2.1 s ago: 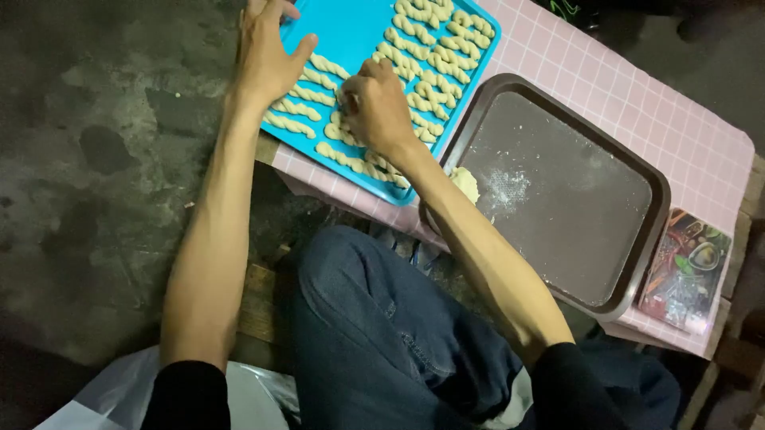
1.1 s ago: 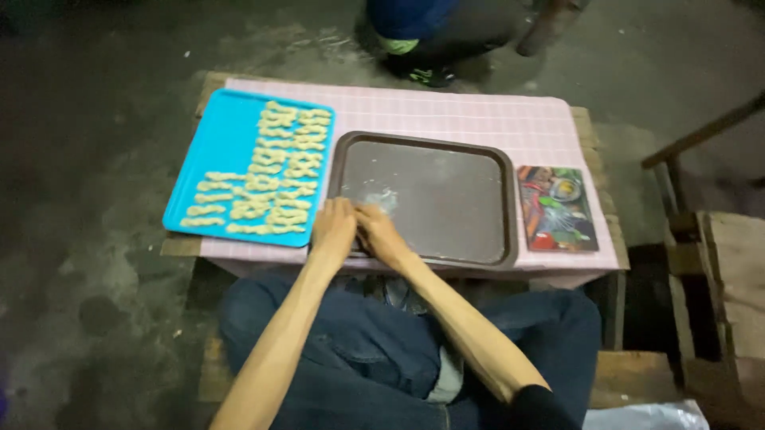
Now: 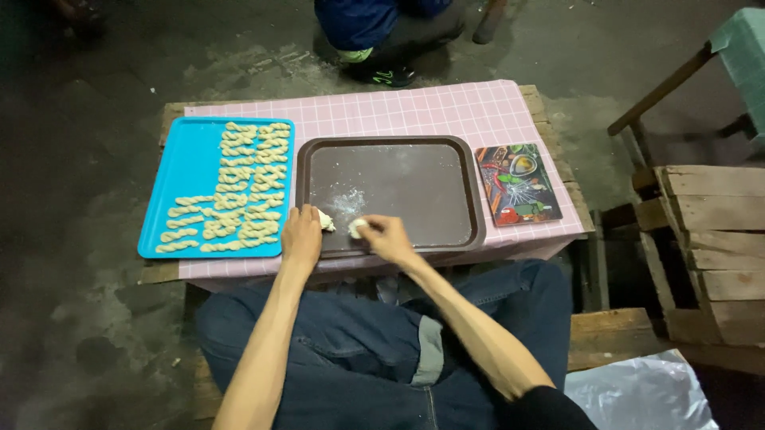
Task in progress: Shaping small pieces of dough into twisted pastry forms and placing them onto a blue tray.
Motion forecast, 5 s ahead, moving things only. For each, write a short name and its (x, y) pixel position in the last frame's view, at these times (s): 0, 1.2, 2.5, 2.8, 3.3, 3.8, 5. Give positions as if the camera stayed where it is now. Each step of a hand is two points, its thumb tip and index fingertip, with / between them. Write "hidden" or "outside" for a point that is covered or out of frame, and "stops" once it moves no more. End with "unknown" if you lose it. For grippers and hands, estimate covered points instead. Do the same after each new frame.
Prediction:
small dough piece: (357, 227) (512, 180) (498, 180) (498, 180) (510, 179) (385, 209) (368, 194)
left hand: (315, 218)/(314, 212) (319, 211)/(309, 200) (314, 225)/(307, 217) (311, 222)/(306, 215) (317, 211)/(308, 204) (368, 181)/(396, 185) (346, 177)/(365, 164)
right hand: (357, 226)/(356, 219) (517, 183)/(516, 172) (326, 224)/(324, 221) (394, 197)/(393, 196) (504, 186)/(509, 178) (384, 217)/(383, 209) (382, 221)/(372, 203)

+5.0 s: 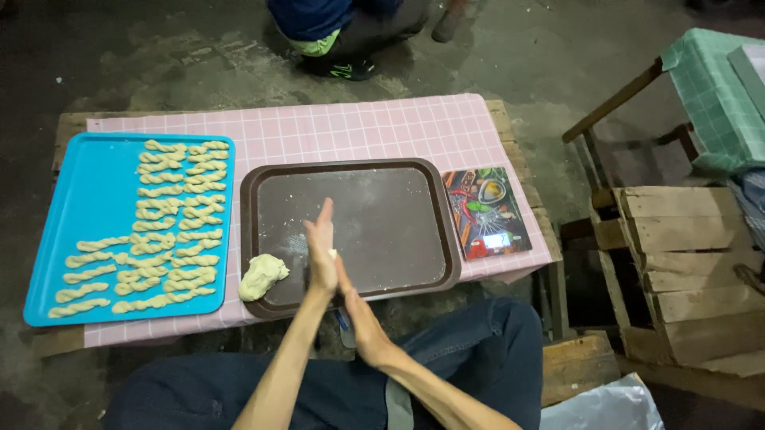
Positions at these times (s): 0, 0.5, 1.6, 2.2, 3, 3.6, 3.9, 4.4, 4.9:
small dough piece: (332, 254) (379, 257) (343, 264) (410, 253) (362, 257) (365, 255) stops
left hand: (304, 226)/(327, 201) (365, 254)/(373, 224) (326, 232)/(347, 209) (406, 277)/(406, 241) (356, 239)/(341, 224) (344, 276)/(318, 233) stops
right hand: (350, 290)/(336, 257) (388, 262)/(370, 238) (357, 302)/(352, 257) (439, 227)/(418, 202) (374, 273)/(365, 257) (344, 277)/(356, 247) stops

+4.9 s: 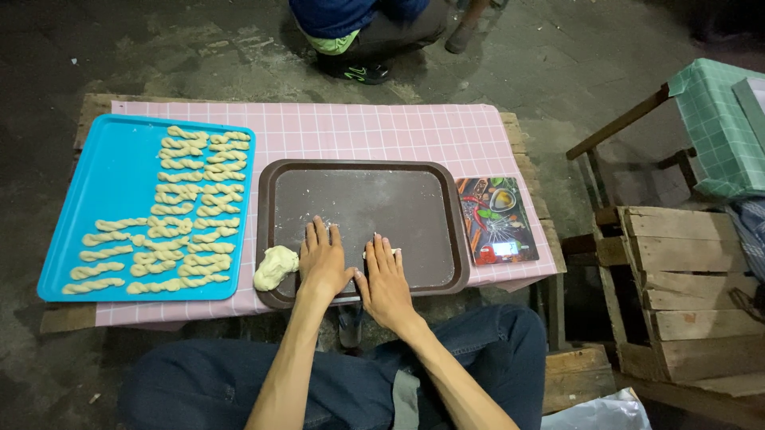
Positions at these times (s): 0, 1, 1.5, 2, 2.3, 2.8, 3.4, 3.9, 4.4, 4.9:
left hand: (354, 272)/(331, 228) (354, 272)/(331, 228) (354, 273)/(332, 229) (354, 272)/(331, 229) (354, 273)/(332, 229) (354, 272)/(331, 229) (354, 273)/(332, 229) (361, 239)/(346, 228) (375, 272)/(372, 256) (367, 258)/(369, 252)
right hand: (354, 274)/(368, 245) (354, 273)/(367, 244) (354, 273)/(367, 245) (354, 273)/(366, 245) (354, 273)/(366, 245) (354, 274)/(366, 245) (354, 274)/(367, 246) (373, 270)/(372, 250) (385, 269)/(384, 248) (380, 262)/(383, 255)

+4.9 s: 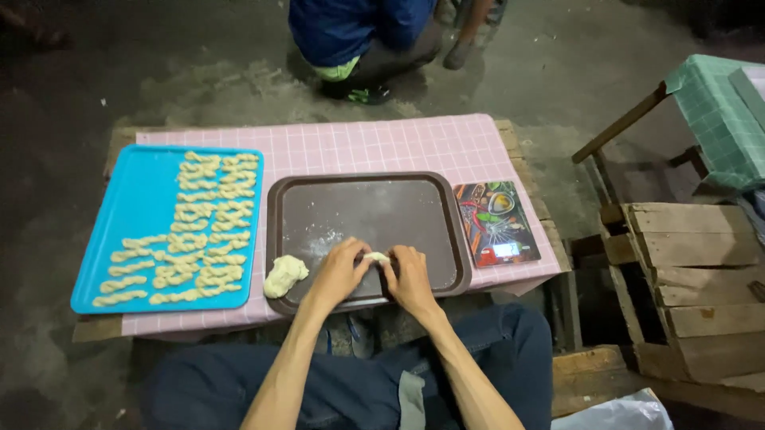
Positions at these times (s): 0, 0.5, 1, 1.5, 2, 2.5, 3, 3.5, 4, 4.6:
small dough piece: (377, 257) (375, 255) (377, 264) (383, 245) (382, 224) (376, 237) (380, 250) (377, 221) (383, 255) (380, 252)
left hand: (370, 260)/(371, 255) (367, 249)/(366, 258) (360, 253)/(355, 250) (351, 283)/(327, 233) stops
right hand: (384, 265)/(386, 259) (382, 260)/(382, 257) (385, 265)/(385, 247) (355, 268)/(365, 239) (344, 229)/(363, 200) (349, 249)/(366, 219) (351, 279)/(369, 246) (342, 211)/(366, 187) (357, 288)/(376, 255) (356, 277)/(377, 245)

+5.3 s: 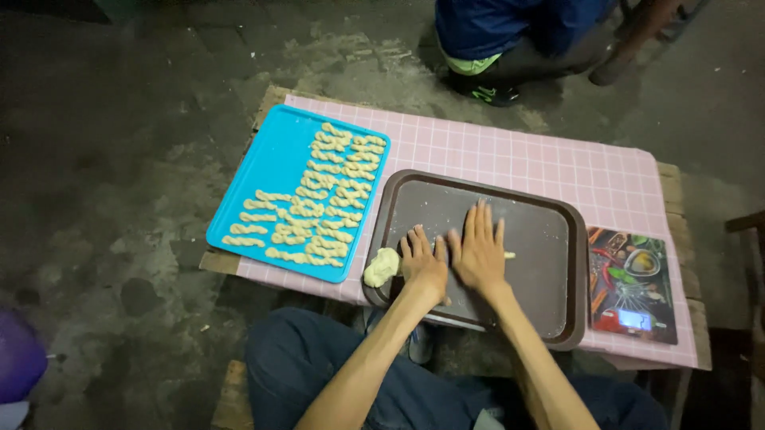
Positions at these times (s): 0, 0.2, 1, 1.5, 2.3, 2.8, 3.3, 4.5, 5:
small dough piece: (489, 253) (488, 256) (488, 267) (488, 281) (485, 269) (481, 246) (488, 290) (482, 289) (489, 258)
right hand: (450, 233)/(473, 206) (453, 237)/(475, 209) (448, 275)/(469, 249) (447, 302)/(470, 273) (442, 280)/(465, 251) (441, 231)/(463, 207) (458, 322)/(470, 291) (458, 316)/(482, 287) (468, 252)/(498, 231)

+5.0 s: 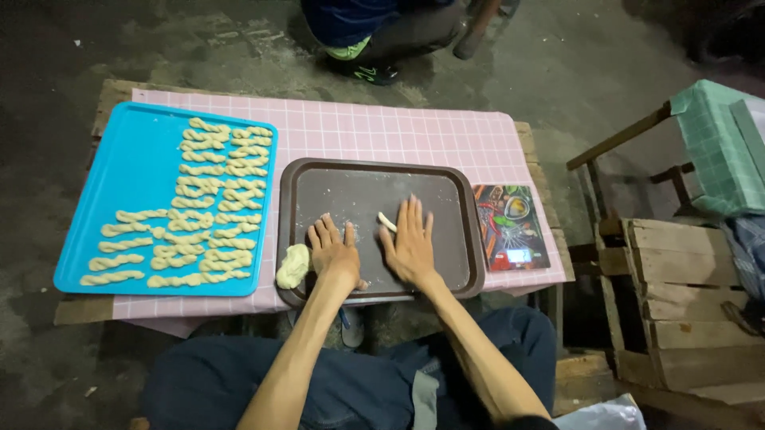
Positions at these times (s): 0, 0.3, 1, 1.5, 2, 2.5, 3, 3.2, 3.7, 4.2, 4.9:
small dough piece: (399, 229) (405, 266) (390, 217) (403, 264) (389, 218) (419, 271) (389, 220) (399, 233) (406, 256) (379, 222) (414, 260)
left hand: (364, 289)/(346, 226) (365, 291)/(345, 226) (366, 288)/(338, 224) (363, 289)/(336, 224) (360, 289)/(338, 225) (363, 288)/(329, 224) (360, 292)/(333, 229) stops
right hand: (379, 228)/(403, 203) (395, 299)/(411, 266) (346, 195)/(363, 165) (376, 301)/(378, 267) (339, 200)/(353, 167) (392, 311)/(397, 271) (342, 202)/(356, 171) (351, 237)/(361, 200) (367, 270)/(374, 234) (365, 165)/(371, 137) (436, 288)/(440, 260)

